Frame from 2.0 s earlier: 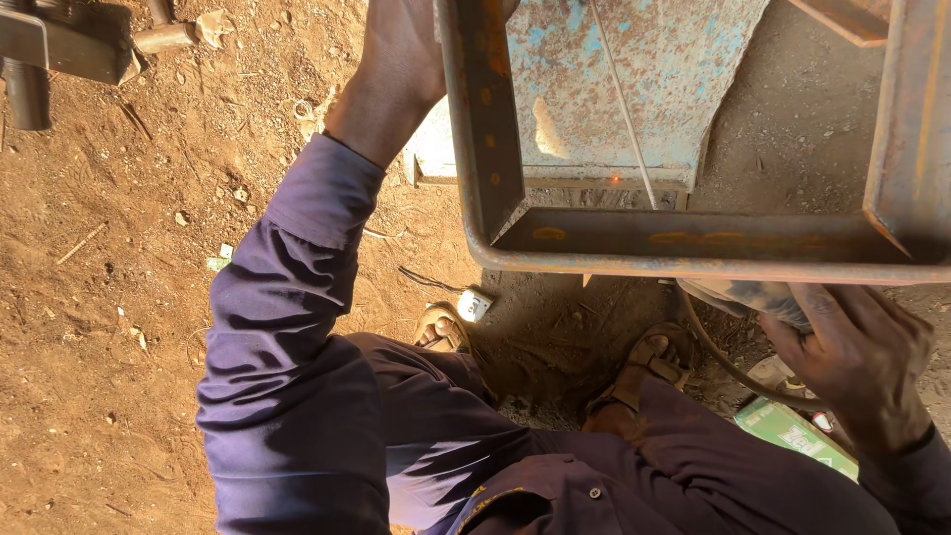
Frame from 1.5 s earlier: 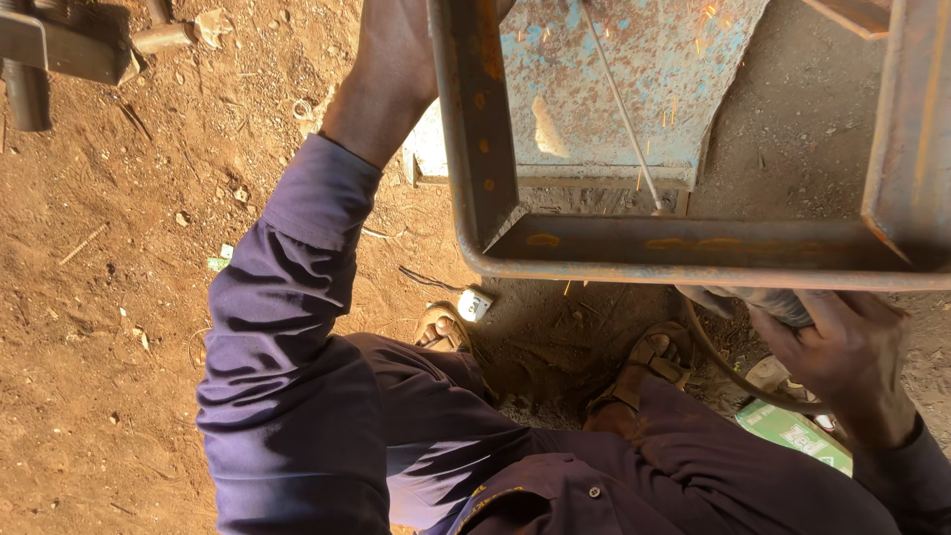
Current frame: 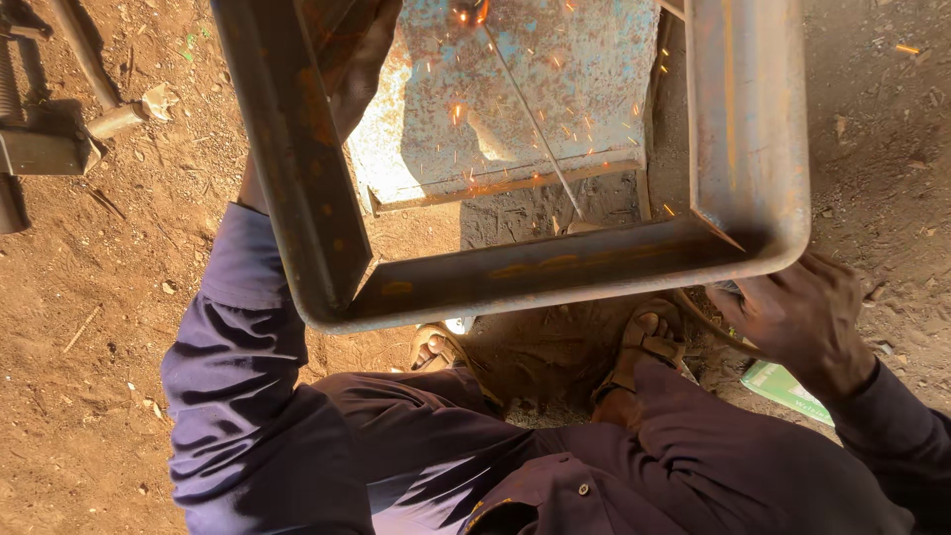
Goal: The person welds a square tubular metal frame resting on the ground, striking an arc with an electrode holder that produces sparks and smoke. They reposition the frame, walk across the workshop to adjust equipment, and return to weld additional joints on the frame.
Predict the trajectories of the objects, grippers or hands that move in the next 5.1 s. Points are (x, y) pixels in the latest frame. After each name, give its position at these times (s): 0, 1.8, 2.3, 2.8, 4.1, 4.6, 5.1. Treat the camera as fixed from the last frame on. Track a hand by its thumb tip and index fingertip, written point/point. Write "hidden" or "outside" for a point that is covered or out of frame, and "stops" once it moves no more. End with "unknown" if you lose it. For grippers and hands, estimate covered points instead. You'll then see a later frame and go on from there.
welding electrode holder with rod: (676, 253) (633, 204) (640, 200) (643, 200) (640, 197) (638, 193) (629, 225)
right hand: (712, 283)/(726, 262) (676, 230)/(671, 172) (695, 233)/(679, 169) (704, 231)/(681, 171) (698, 223)/(677, 167) (687, 225)/(674, 166) (699, 249)/(689, 212)

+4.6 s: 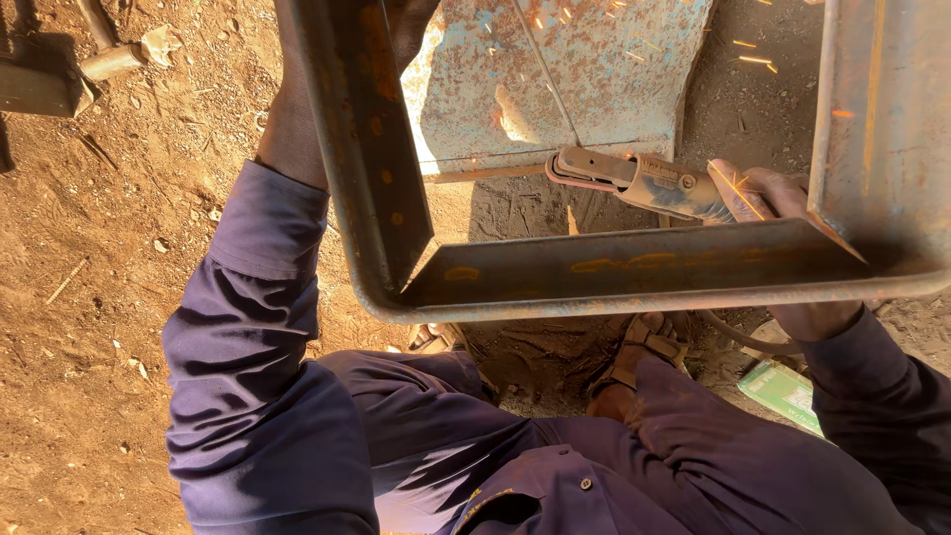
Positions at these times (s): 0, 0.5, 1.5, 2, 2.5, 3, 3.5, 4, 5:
welding electrode holder with rod: (672, 189) (653, 222) (737, 277) (693, 257) (676, 248) (670, 233) (665, 232) (681, 225) (681, 215)
bent angle-iron brace: hidden hidden (263, 11) outside outside outside outside outside outside
left hand: (406, 1)/outside (393, 4)/outside outside outside outside outside outside outside (472, 28)/outside
right hand: (719, 227)/(714, 164) (723, 252)/(718, 213) (742, 281)/(752, 243) (731, 288)/(755, 239) (738, 258)/(752, 226) (741, 240)/(733, 230) (739, 237)/(738, 241) (751, 240)/(747, 218) (733, 234)/(755, 189)

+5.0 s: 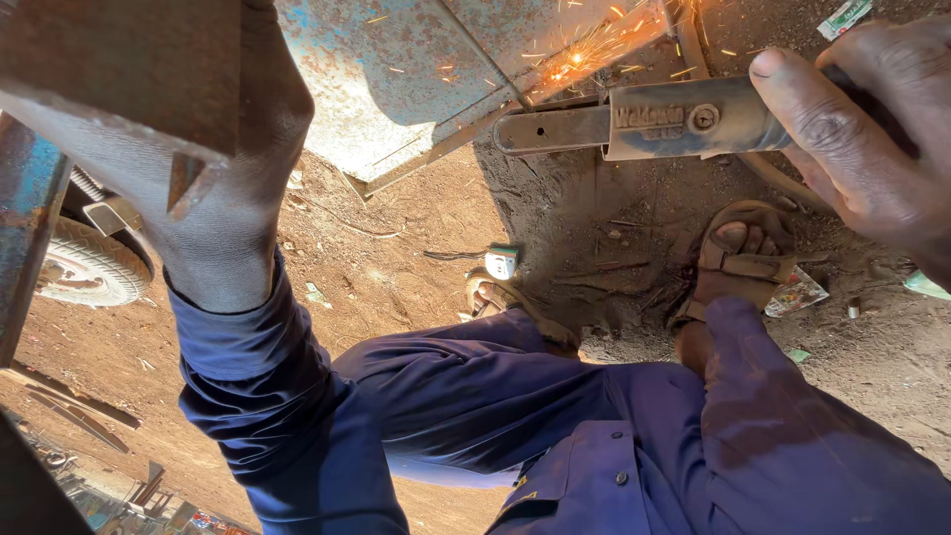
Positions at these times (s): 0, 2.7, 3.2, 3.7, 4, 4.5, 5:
welding electrode holder with rod: (684, 120) outside outside outside stops
bent angle-iron brace: (119, 74) (58, 14) outside outside outside outside outside
left hand: (238, 84)/(78, 10) outside outside (199, 116)/(166, 116) (143, 145)/outside (51, 203)/(55, 172) outside/(12, 82)
right hand: (772, 130)/(751, 77) outside (709, 67)/outside unknown

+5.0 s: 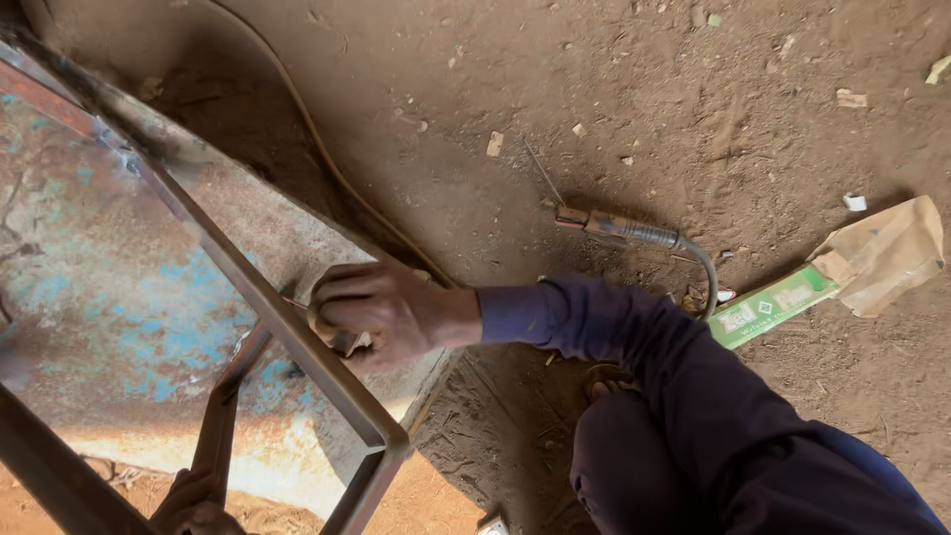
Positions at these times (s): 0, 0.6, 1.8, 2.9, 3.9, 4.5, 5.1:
bent angle-iron brace: (238, 372) (230, 353) (202, 356) hidden hidden hidden hidden
left hand: (202, 451)/(198, 452) (200, 519)/(180, 506) outside outside outside outside outside
right hand: (330, 350)/(334, 332) (360, 341)/(379, 307) outside outside outside outside outside

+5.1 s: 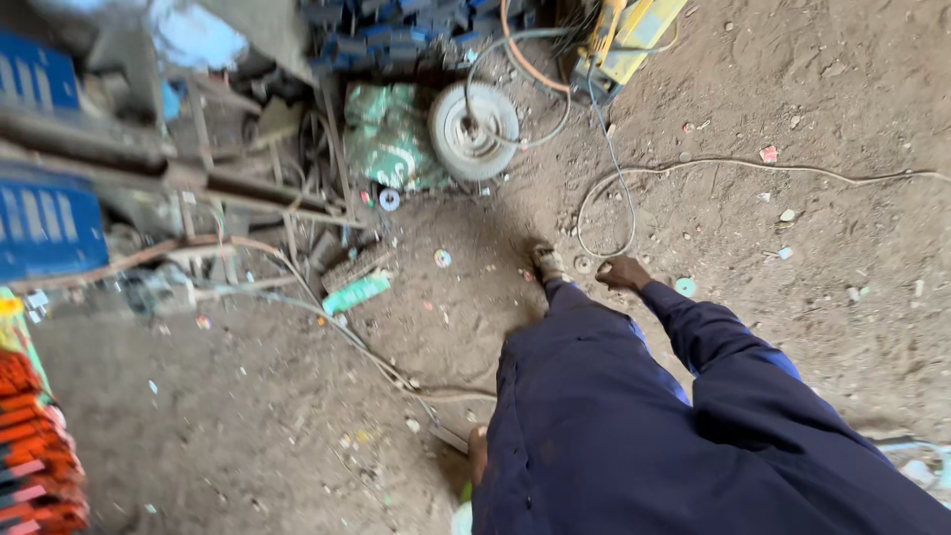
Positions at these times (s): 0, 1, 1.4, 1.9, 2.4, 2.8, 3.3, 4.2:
left hand: (490, 416)/(483, 411) (414, 353)/(407, 352) (397, 369)/(392, 372) (422, 376)/(417, 378) (422, 360)/(417, 364) (415, 356)/(412, 360) (414, 367)/(410, 368) (385, 378)/(384, 379)
right hand: (587, 274)/(589, 271) (557, 246)/(560, 248) (527, 259)/(529, 258) (523, 245)/(526, 242) (540, 252)/(545, 249) (533, 259)/(538, 257) (528, 263)/(535, 261) (489, 257)/(494, 255)

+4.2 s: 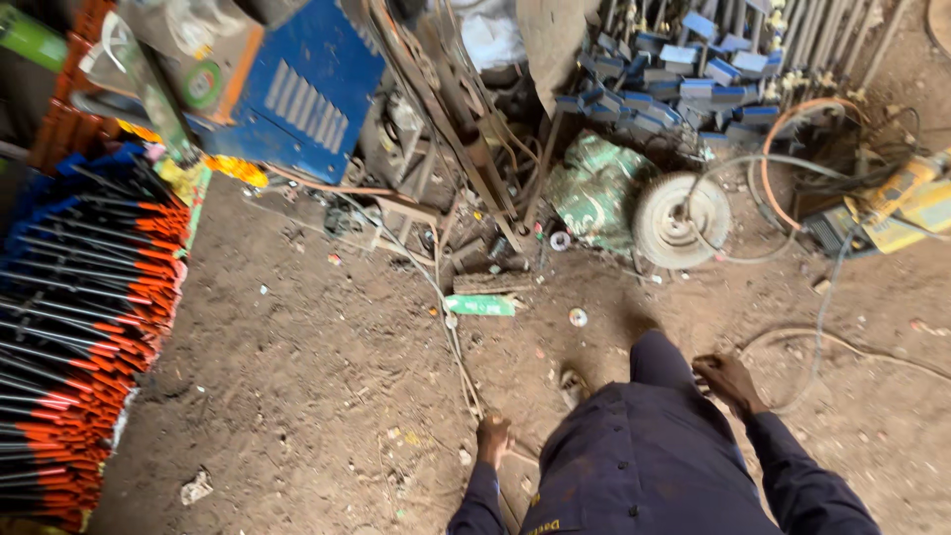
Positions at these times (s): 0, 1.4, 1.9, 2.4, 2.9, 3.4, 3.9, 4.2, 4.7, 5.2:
long pipe-handled wrench with blue head: hidden outside (598, 148) (570, 306) (541, 467) outside outside outside outside outside
right hand: (690, 357)/(689, 355) outside (593, 162)/(594, 152) (599, 333)/(600, 330) (555, 470)/(556, 466) outside outside outside outside outside

